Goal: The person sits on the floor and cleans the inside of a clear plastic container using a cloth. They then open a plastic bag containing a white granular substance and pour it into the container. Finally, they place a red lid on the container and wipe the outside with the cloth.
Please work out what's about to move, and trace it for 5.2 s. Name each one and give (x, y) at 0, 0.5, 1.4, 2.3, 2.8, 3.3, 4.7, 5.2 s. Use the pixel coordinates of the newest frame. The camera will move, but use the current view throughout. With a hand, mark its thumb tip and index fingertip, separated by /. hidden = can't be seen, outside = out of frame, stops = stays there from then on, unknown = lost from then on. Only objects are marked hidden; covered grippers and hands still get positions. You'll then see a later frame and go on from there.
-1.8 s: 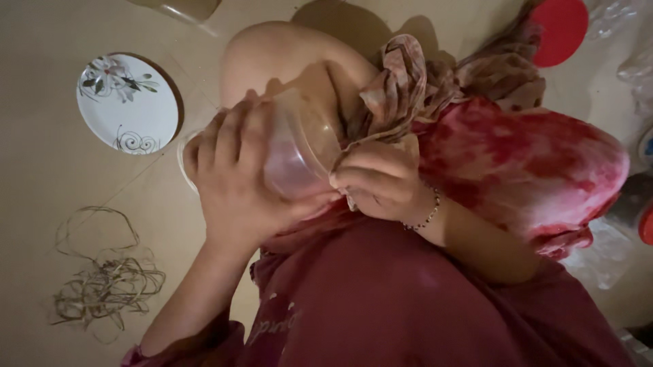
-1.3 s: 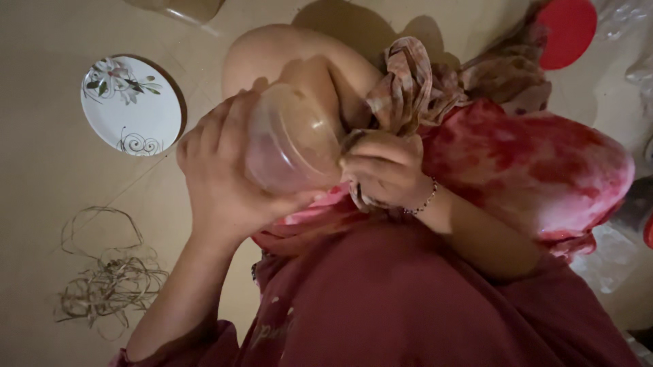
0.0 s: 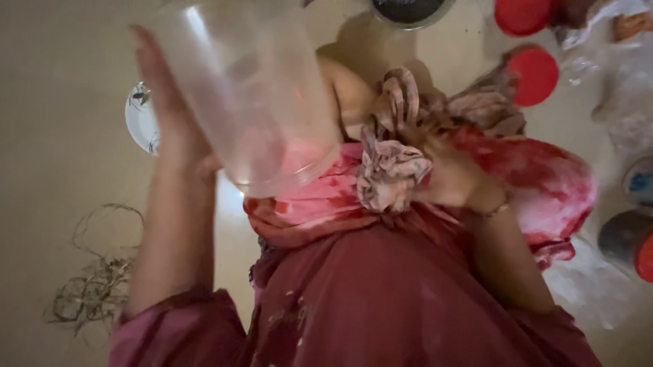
clear plastic container: (250, 92) (371, 110) (283, 77) (418, 140) (409, 199) (457, 210) (463, 174) (484, 199)
brown checked cloth: (408, 138) (516, 167) (532, 145) (507, 125) (478, 122) (487, 120) (506, 134) (476, 173)
left hand: (136, 40)/(228, 26) (307, 94)/(327, 31) (195, 60)/(232, 23) (327, 160)/(381, 65) (371, 214)/(386, 67) (403, 218)/(424, 137) (434, 140)/(446, 90) (484, 209)/(548, 123)
right hand: (400, 190)/(397, 126) (481, 204)/(489, 168) (581, 118)/(606, 96) (428, 177)/(415, 159) (378, 216)/(359, 200) (380, 200)/(365, 184) (448, 187)/(428, 169) (440, 204)/(422, 185)

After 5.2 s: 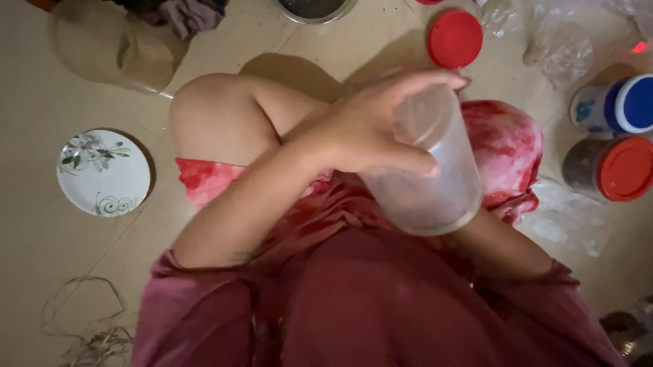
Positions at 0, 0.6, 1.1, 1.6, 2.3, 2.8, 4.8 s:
clear plastic container: (423, 163) (379, 92) (356, 124) (373, 117) (368, 88) (389, 158) hidden
brown checked cloth: (415, 141) (397, 187) (461, 119) (441, 160) (475, 182) (489, 66) (474, 108)
left hand: (425, 172)/(460, 78) (300, 58)/outside (318, 153)/(294, 37) (345, 200)/(312, 86) (336, 187)/(281, 74) (361, 234)/(355, 210) unknown
right hand: (392, 178)/(372, 165) (436, 167)/(411, 153) (480, 111)/(473, 105) (459, 128)/(480, 129) (439, 177)/(450, 164) (483, 65)/(501, 25) unknown

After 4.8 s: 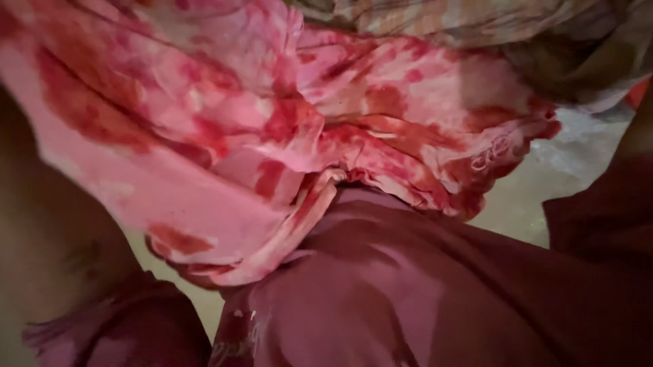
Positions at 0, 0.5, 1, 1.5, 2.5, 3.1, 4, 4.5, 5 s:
brown checked cloth: (490, 31) (490, 31) (490, 31) (490, 31) (490, 31) outside outside stops

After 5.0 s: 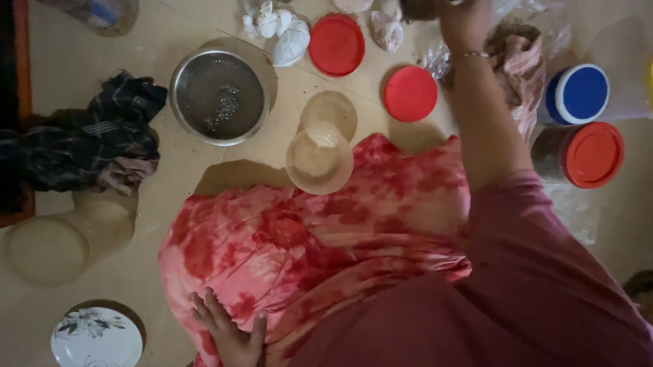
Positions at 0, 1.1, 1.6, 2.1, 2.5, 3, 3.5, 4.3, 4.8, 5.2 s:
red plastic lid: (336, 45) (336, 45) (336, 45) (336, 45) (336, 45) (336, 45) (353, 49) (331, 88) stops
plastic bag of dark brown spice: (420, 8) (437, 40) (455, 41) (449, 44) (456, 60) (465, 58) (449, 67) stops
left hand: (266, 312)/(208, 291) (271, 305)/(212, 282) (270, 304)/(211, 283) (272, 300)/(219, 281) (274, 303)/(219, 283) (274, 304)/(218, 284) (271, 303)/(217, 280) (263, 296)/(207, 275) (271, 304)/(213, 279) (275, 297)/(217, 278)
right hand: outside (445, 56)/(448, 48) (445, 60)/(449, 50) (437, 67)/(442, 54) (438, 77)/(449, 67) (458, 63)/(489, 47) (375, 91)/(378, 67) (392, 47)/(390, 37) unknown

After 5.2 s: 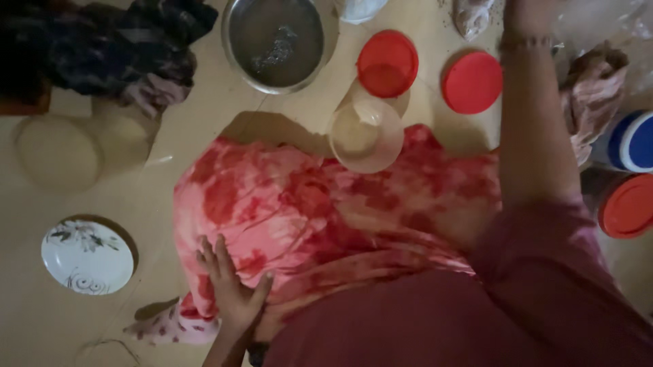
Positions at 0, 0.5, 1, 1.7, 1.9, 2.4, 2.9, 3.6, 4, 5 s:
plastic bag of white grains: hidden (273, 240) (235, 294) (240, 279) (242, 280) (243, 281) (239, 281) (236, 284) (237, 279) (246, 274)
left hand: (271, 272)/(217, 239) (240, 296)/(186, 271) (235, 312)/(225, 305) (234, 305)/(225, 294) (239, 304)/(227, 295) (236, 308)/(229, 298) (241, 301)/(232, 293) (238, 307)/(228, 301) (240, 303)/(231, 292) (255, 294)/(250, 286)

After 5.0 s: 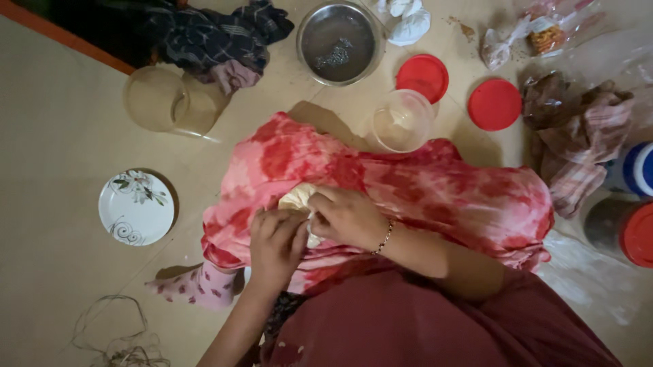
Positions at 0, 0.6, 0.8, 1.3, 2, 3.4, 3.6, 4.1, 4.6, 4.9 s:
plastic bag of white grains: (301, 206) (299, 205) (302, 208) (303, 205) (292, 194) stops
left hand: (305, 227)/(304, 215) (303, 230)/(297, 214) (294, 223)/(297, 215) (306, 224)/(301, 212) (294, 214)/(289, 206) (302, 213)/(300, 203) (307, 216)/(303, 201) (300, 213)/(297, 198) (305, 219)/(299, 198) (303, 217)/(299, 203)
right hand: (313, 220)/(315, 208) (308, 225)/(309, 213) (312, 222)/(309, 212) (313, 219)/(311, 211) (313, 216)/(311, 205) (309, 204)/(310, 196) (313, 197)/(312, 192) (314, 194)/(310, 187) (312, 207)/(310, 198) (311, 202)/(311, 197)

